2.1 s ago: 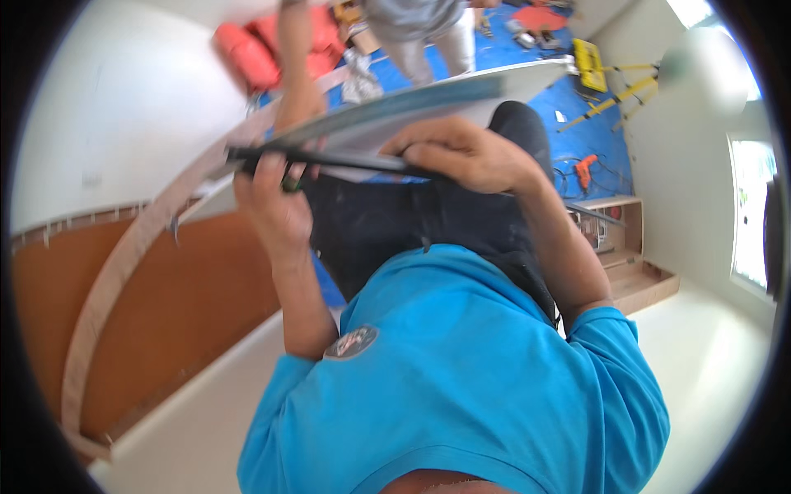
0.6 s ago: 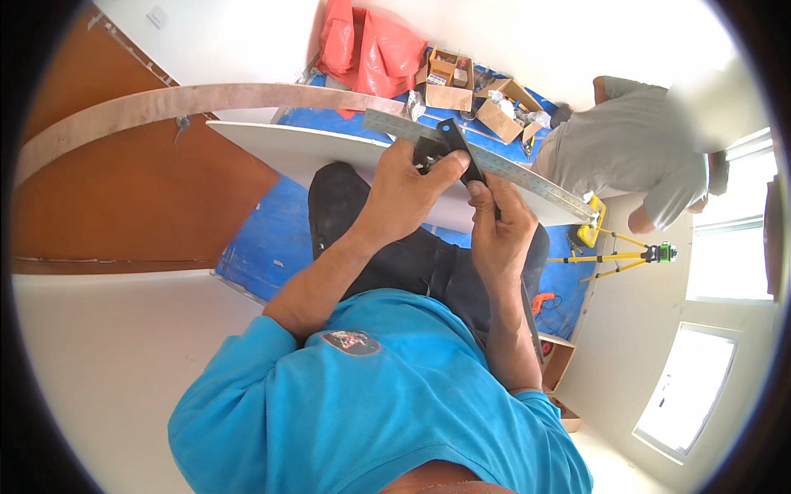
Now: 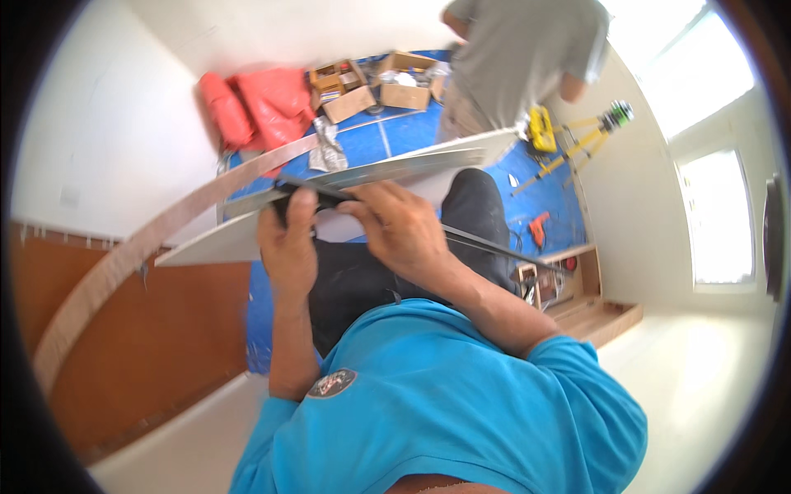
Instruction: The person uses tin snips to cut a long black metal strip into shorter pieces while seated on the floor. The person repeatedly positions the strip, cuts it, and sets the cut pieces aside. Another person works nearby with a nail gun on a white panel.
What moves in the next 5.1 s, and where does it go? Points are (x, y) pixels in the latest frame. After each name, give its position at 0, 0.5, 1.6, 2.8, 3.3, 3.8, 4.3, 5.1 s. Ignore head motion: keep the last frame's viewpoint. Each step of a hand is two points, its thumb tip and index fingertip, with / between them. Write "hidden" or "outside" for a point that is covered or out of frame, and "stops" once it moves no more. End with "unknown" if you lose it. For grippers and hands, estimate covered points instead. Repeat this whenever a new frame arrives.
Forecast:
long black metal strip: (451, 233) (463, 236) (455, 224) (451, 209) (455, 211) (456, 210) (471, 207) (431, 174)
steel combination square: (358, 175) (369, 184) (358, 161) (316, 126) (328, 120) (328, 121) (361, 133) (353, 110)
left hand: (299, 190)/(302, 187) (306, 196)/(302, 191) (274, 193)/(283, 194) (249, 169)/(264, 180) (257, 162)/(270, 177) (263, 157)/(277, 166) (339, 153)/(332, 156) (342, 126)/(338, 127)
right hand: (346, 209)/(349, 192) (352, 228)/(362, 201) (333, 229)/(346, 209) (320, 205)/(337, 194) (323, 195)/(341, 192) (327, 191)/(342, 190) (366, 167)/(373, 165) (376, 143)/(378, 152)

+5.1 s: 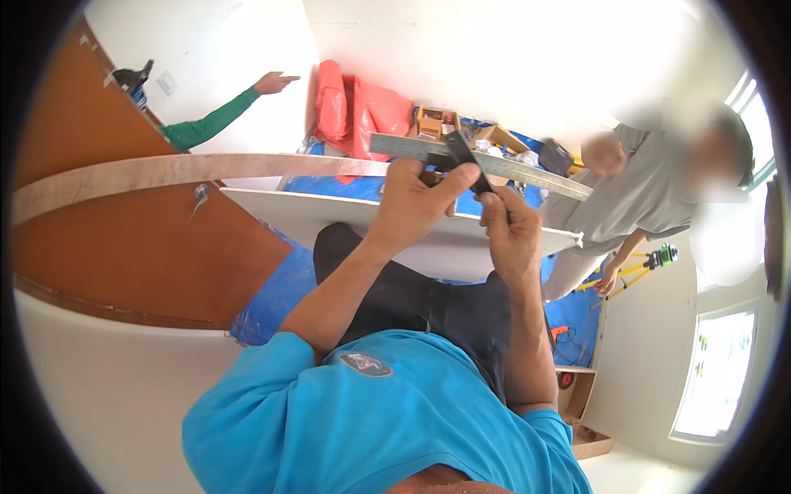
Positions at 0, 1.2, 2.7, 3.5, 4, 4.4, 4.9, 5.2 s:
long black metal strip: (514, 235) (500, 267) (505, 275) (507, 277) (510, 271) (515, 272) (509, 258) (509, 256)
steel combination square: (484, 162) (451, 210) (474, 231) (468, 240) (464, 227) (456, 220) (462, 168) (451, 157)
pencil: hidden (501, 99) (491, 209) (487, 219) (480, 211) (537, 231) (527, 254) (515, 252)
left hand: (473, 169)/(466, 168) (440, 219)/(429, 211) (463, 240)/(446, 223) (470, 257)/(453, 230) (469, 248)/(456, 221) (459, 232)/(442, 213) (440, 171)/(432, 180) (435, 161)/(432, 167)
right hand: (483, 194)/(479, 202) (522, 135)/(488, 106) (515, 210)/(494, 201) (525, 219)/(494, 208) (537, 218)/(494, 204) (570, 240)/(550, 222) (509, 264)/(524, 249) (502, 266)/(509, 257)

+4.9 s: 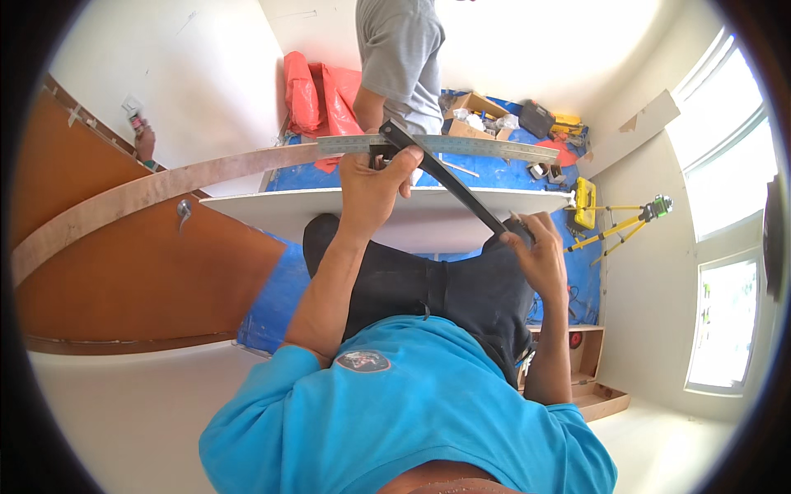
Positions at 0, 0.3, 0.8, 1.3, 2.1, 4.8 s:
long black metal strip: (501, 230) (501, 227) (524, 222) (543, 237) (540, 211) (485, 221)
steel combination square: (439, 143) (427, 132) (389, 132) (411, 122) (476, 118) hidden
pencil: (519, 222) (507, 221) hidden hidden (549, 200) hidden
left hand: (416, 150)/(409, 160) (410, 139)/(408, 146) (391, 141)/(382, 146) (409, 136)/(402, 127) (468, 131)/(447, 109) (342, 156)/(347, 146)
right hand: (502, 235)/(516, 218) (495, 237)/(501, 226) (517, 230)/(522, 219) (533, 238)/(538, 227) (540, 199)/(530, 212) (700, 424)/(713, 377)

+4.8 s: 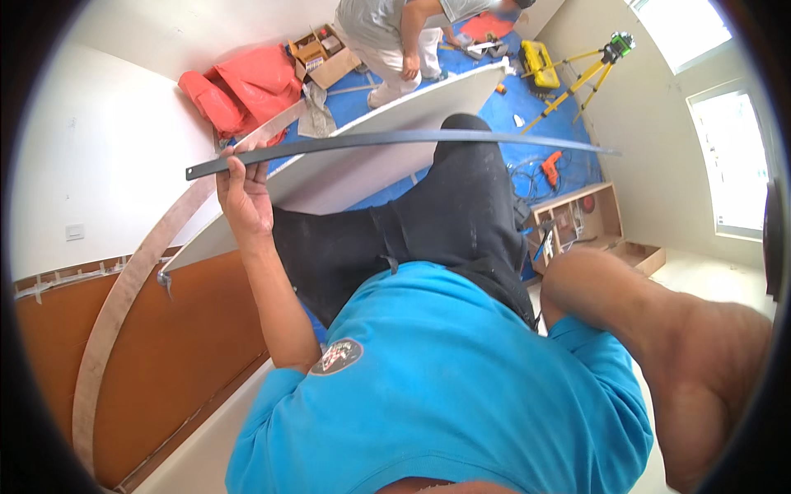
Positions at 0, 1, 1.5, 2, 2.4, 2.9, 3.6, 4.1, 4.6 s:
long black metal strip: (414, 136) (430, 149) (358, 122) (194, 85) (161, 66) hidden (103, 283) (172, 172) (310, 138)
yellow and black tin snips: hidden (255, 2) (255, 2) (255, 2) (255, 2) (262, 25) (638, 82) (446, 251) (554, 149)
left hand: (229, 161)/(231, 148) (193, 267)/(188, 248) (342, 248)/(353, 246) (302, 218)/(349, 133) (255, 172)/(304, 134) (312, 208)/(338, 167) (209, 259)/(247, 216) (164, 169)/(206, 147) (248, 131)/(286, 123)

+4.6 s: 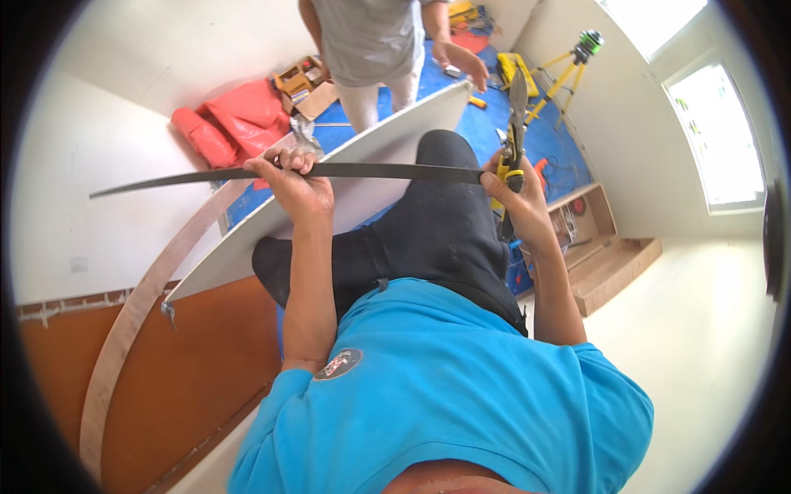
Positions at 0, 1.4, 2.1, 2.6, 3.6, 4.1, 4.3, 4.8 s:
long black metal strip: (297, 169) (365, 164) (372, 151) (372, 154) (373, 155) (371, 150) (365, 153) (364, 159)
yellow and black tin snips: (512, 154) (519, 182) (510, 181) (512, 181) (513, 183) (508, 175) (503, 175) (503, 187)
left hand: (240, 166)/(274, 157) (489, 142)/(474, 129) (501, 137)/(481, 125) (503, 144)/(485, 128) (508, 147)/(491, 131) (507, 145)/(489, 125) (506, 151)/(486, 129) (503, 148)/(490, 132)
right hand: (483, 178)/(493, 164) (494, 214)/(509, 181) (491, 212)/(501, 183) (494, 211)/(503, 188) (494, 209)/(507, 203) (489, 203)/(500, 200) (483, 203)/(493, 200) (476, 214)/(490, 201)

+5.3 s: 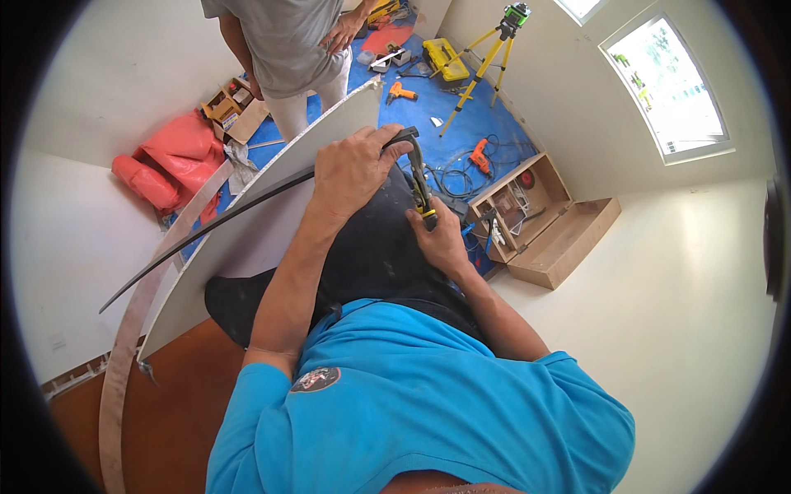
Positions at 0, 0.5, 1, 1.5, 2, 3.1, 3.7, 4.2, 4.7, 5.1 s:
long black metal strip: (266, 194) (270, 193) (272, 190) (274, 191) (272, 182) (281, 193) (281, 195) (280, 197) (275, 204) (273, 209)
yellow and black tin snips: (420, 185) (419, 190) (423, 181) (430, 182) (423, 171) (452, 208) (453, 214) (460, 219) (464, 233) (465, 241)
left hand: (408, 148)/(395, 130) (406, 149)/(396, 128) (409, 146)/(399, 121) (418, 151)/(407, 123) (409, 134)/(396, 113) (427, 173)/(403, 159) (428, 178)/(399, 169) (426, 193)/(403, 168) (422, 205)/(399, 184) (416, 214)/(397, 198)
right hand: (409, 214)/(419, 205) (406, 213)/(420, 209) (407, 199)/(421, 208) (410, 194)/(428, 206) (406, 192)/(418, 206) (449, 239)/(458, 232) (445, 243)/(463, 239) (450, 249)/(467, 251) (461, 269)/(471, 270) (466, 275)/(484, 277)

